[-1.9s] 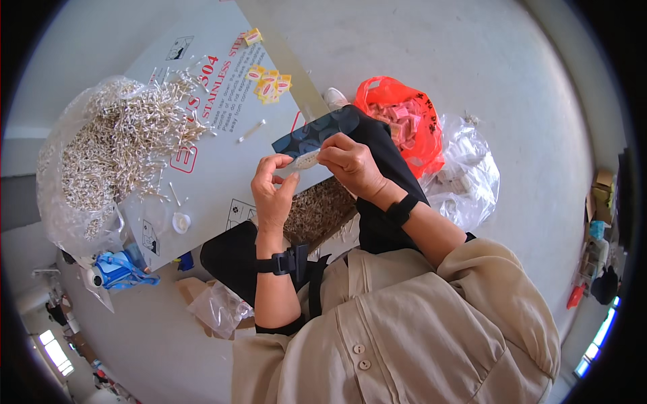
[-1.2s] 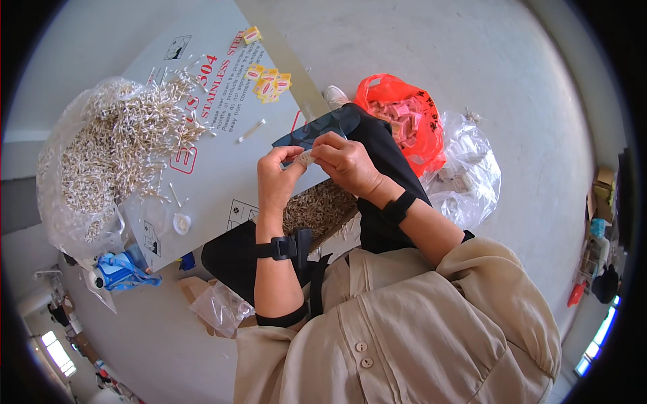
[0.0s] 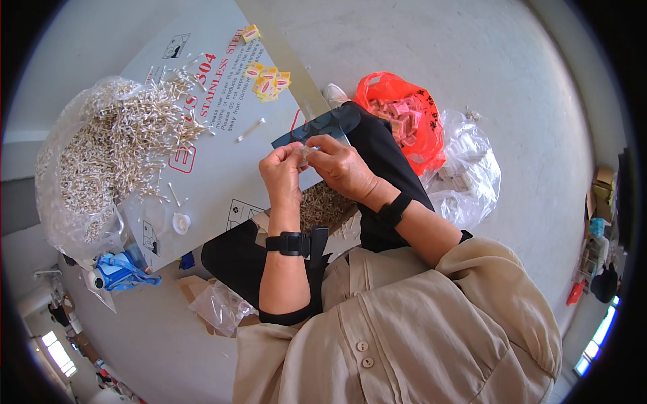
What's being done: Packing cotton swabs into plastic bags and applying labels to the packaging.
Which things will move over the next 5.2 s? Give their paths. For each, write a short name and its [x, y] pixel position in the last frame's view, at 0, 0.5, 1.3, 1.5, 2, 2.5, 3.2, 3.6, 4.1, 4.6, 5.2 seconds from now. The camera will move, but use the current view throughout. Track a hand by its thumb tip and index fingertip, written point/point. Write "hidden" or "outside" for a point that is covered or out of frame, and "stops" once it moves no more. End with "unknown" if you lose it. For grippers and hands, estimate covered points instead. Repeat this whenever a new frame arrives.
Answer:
left hand: [300, 144]/[301, 144] [306, 147]/[302, 147] [304, 148]/[299, 142] [303, 161]/[303, 147] [297, 157]/[294, 158] [310, 159]/[305, 159] [299, 164]/[297, 167] [304, 163]/[298, 162] [306, 165]/[300, 160] [303, 170]/[299, 165] [298, 168]/[294, 170]
right hand: [316, 162]/[309, 157] [319, 161]/[311, 156] [319, 152]/[319, 151] [322, 151]/[326, 147] [322, 154]/[326, 150] [317, 161]/[320, 157] [313, 162]/[323, 158] [312, 161]/[312, 157] [312, 163]/[314, 158] [314, 164]/[314, 160] [314, 165]/[318, 161]

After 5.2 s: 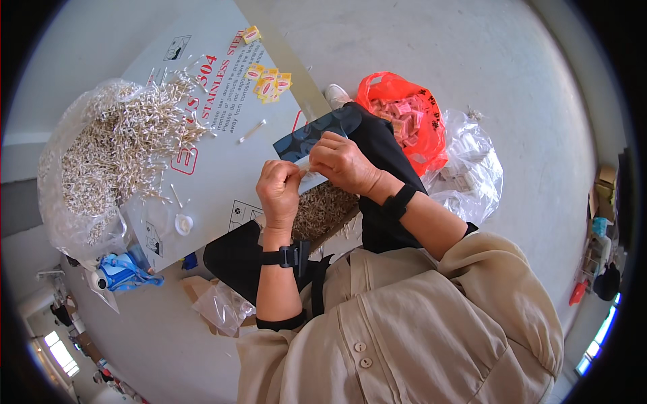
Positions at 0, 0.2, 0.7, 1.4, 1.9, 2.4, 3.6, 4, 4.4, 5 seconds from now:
left hand: [299, 170]/[295, 171] [298, 168]/[293, 170] [298, 165]/[296, 168] [290, 172]/[291, 174] [297, 173]/[293, 176] [301, 177]/[297, 175] [269, 175]/[265, 167] [325, 192]/[307, 158] [324, 188]/[310, 155] [324, 179]/[312, 166]
right hand: [315, 166]/[319, 163] [313, 166]/[318, 158] [313, 166]/[315, 159] [319, 156]/[325, 156] [317, 165]/[322, 160] [317, 168]/[323, 164] [321, 171]/[323, 167] [326, 175]/[330, 173] [324, 173]/[327, 171] [325, 191]/[331, 187]

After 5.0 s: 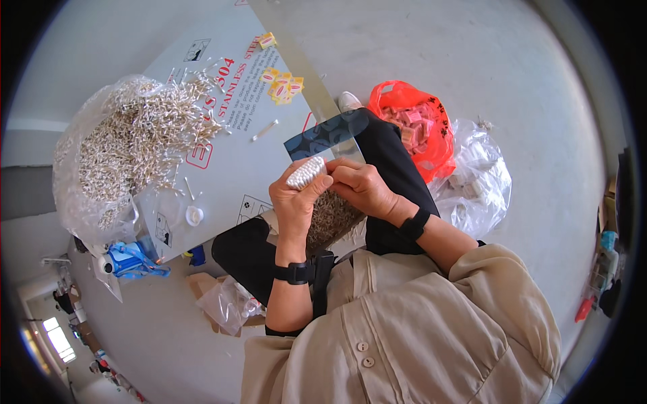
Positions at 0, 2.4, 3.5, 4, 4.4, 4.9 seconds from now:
small clear packet of cotton swabs with yellow label: [306, 174] [316, 192] [320, 191] [326, 191] [325, 195] [309, 163]
left hand: [329, 175]/[318, 163] [339, 199]/[328, 173] [339, 196]/[319, 182] [336, 198]/[320, 183] [321, 199]/[316, 186] [295, 159]/[290, 149]
right hand: [330, 188]/[337, 184] [333, 191]/[336, 187] [330, 202]/[329, 182] [331, 203]/[328, 184] [332, 203]/[330, 183] [313, 157]/[313, 144]

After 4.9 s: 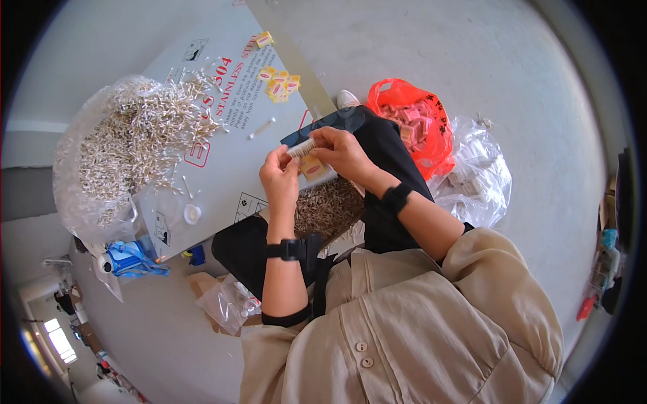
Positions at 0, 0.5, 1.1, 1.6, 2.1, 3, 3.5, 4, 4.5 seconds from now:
small clear packet of cotton swabs with yellow label: [307, 160] [311, 152] [326, 144] [326, 143] [323, 181] [321, 271] [333, 257] [328, 255] [325, 251]
left hand: [294, 156]/[289, 146] [325, 176]/[309, 144] [334, 166]/[320, 141] [334, 161]/[325, 139] [319, 192]/[308, 181] [342, 272]/[317, 263] [332, 262]/[311, 251] [330, 257]/[313, 244] [328, 253]/[312, 240]
right hand: [312, 153]/[311, 140] [328, 170]/[315, 142] [348, 166]/[327, 138] [343, 151]/[330, 137] [326, 194]/[321, 181] [338, 262]/[321, 257] [344, 252]/[332, 240] [354, 250]/[351, 255] [345, 252]/[344, 244]

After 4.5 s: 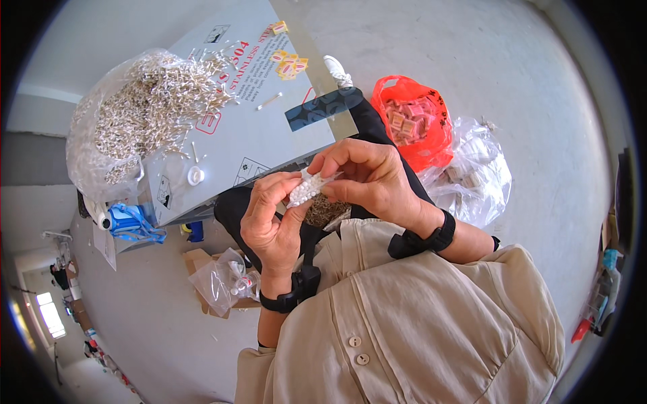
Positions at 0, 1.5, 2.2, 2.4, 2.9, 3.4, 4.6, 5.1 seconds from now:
small clear packet of cotton swabs with yellow label: [308, 189] [315, 201] [316, 194] [313, 194] [313, 199] [318, 213] [318, 195] [305, 173]
left hand: [312, 197]/[297, 178] [316, 206]/[301, 193] [329, 202]/[308, 185] [327, 201]/[308, 185] [324, 200]/[308, 178] [313, 199]/[300, 178] [319, 203]/[302, 188] [293, 181]/[289, 175]
right hand: [327, 189]/[326, 179] [328, 204]/[320, 184] [318, 212]/[317, 185] [313, 214]/[310, 186] [311, 214]/[303, 185] [317, 221]/[304, 201] [312, 218]/[305, 188] [316, 155]/[314, 158]

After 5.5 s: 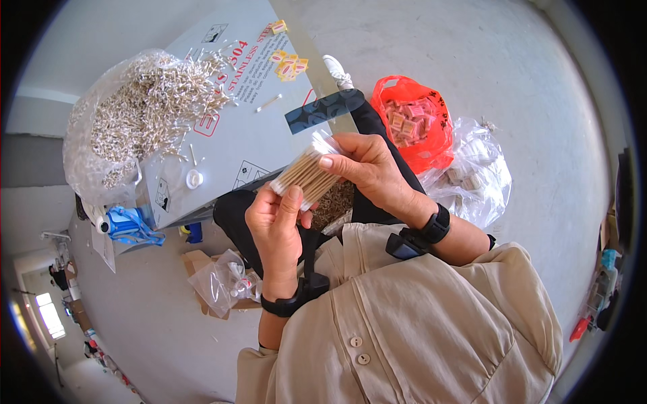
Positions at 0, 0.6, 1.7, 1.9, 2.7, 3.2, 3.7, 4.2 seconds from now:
small clear packet of cotton swabs with yellow label: [308, 173] [298, 178] [306, 179] [303, 172] [353, 157] [358, 170] [427, 151] [429, 124]
left hand: [296, 185]/[299, 182] [254, 174]/[286, 185] [278, 190]/[280, 176] [271, 173]/[285, 182] [342, 181]/[333, 174] [219, 340]/[201, 356] [395, 151]/[367, 189] [310, 146]/[301, 160]
right hand: [319, 159]/[316, 162] [306, 149]/[329, 162] [314, 135]/[325, 156] [309, 146]/[315, 158] [336, 173]/[334, 165] [344, 165]/[343, 159] [435, 129]/[422, 130] [454, 129]/[451, 128]

